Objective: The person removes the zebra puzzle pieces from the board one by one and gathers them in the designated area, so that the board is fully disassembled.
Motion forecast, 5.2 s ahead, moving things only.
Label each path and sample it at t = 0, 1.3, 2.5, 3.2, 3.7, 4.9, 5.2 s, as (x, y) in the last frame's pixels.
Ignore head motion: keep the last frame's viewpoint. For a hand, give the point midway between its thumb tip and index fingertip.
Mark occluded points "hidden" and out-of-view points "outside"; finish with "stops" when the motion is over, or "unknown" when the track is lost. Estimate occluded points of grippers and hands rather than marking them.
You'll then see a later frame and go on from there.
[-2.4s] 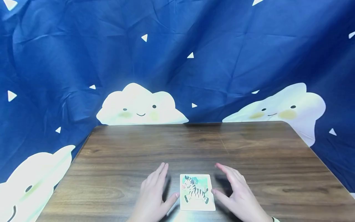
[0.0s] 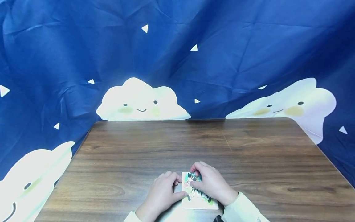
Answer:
teal corner puzzle piece with zebra head: (190, 178) (190, 174) (215, 160) (228, 156) (230, 156) hidden hidden
left hand: (188, 189) (189, 186) (185, 182) stops
right hand: (195, 179) (196, 170) (221, 154) (234, 151) (236, 151) (221, 153) (214, 158)

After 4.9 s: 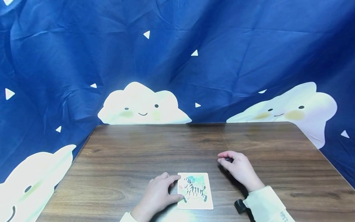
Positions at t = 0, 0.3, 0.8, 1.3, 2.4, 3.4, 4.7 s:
teal edge puzzle piece: (194, 179) (194, 179) (194, 179) (199, 183) (200, 184) (199, 185) (218, 166)
left hand: (186, 187) (187, 187) (192, 191) stops
right hand: (222, 157) (215, 162) (204, 176) (202, 183) (202, 185) (205, 185) (224, 166)

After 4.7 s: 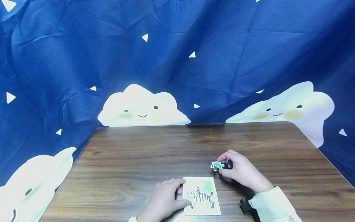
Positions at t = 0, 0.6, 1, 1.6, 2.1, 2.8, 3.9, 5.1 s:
teal edge puzzle piece: (217, 165) (225, 160) (232, 157) (241, 155) (248, 153) (257, 153) (258, 157) (257, 158)
right hand: (223, 166) (231, 160) (238, 158) (247, 154) (256, 153) (264, 154) (265, 157) (262, 155)

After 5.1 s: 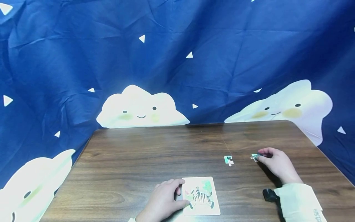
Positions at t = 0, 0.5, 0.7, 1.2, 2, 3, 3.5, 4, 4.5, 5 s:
right hand: (261, 154) (250, 150) (242, 152) (230, 158) (213, 174) (211, 184) (210, 185) (211, 183) (207, 190) (209, 192)

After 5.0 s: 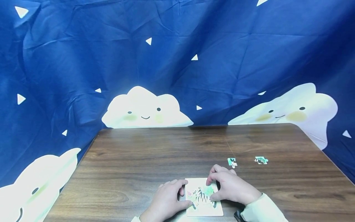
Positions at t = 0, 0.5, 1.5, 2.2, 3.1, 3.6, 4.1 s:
light green corner puzzle piece: (209, 189) (210, 190) (209, 189) (215, 181) (237, 165) (251, 159) (266, 155)
right hand: (213, 193) (217, 192) (217, 190) (223, 179) (245, 163) (258, 158) (272, 156)

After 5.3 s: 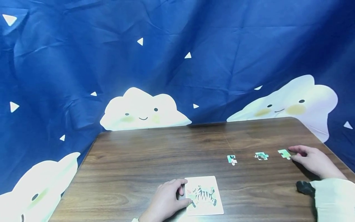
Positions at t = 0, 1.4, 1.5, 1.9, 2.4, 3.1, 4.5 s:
right hand: (295, 152) (301, 152) (301, 151) (297, 143) (286, 135) (263, 137) (214, 168)

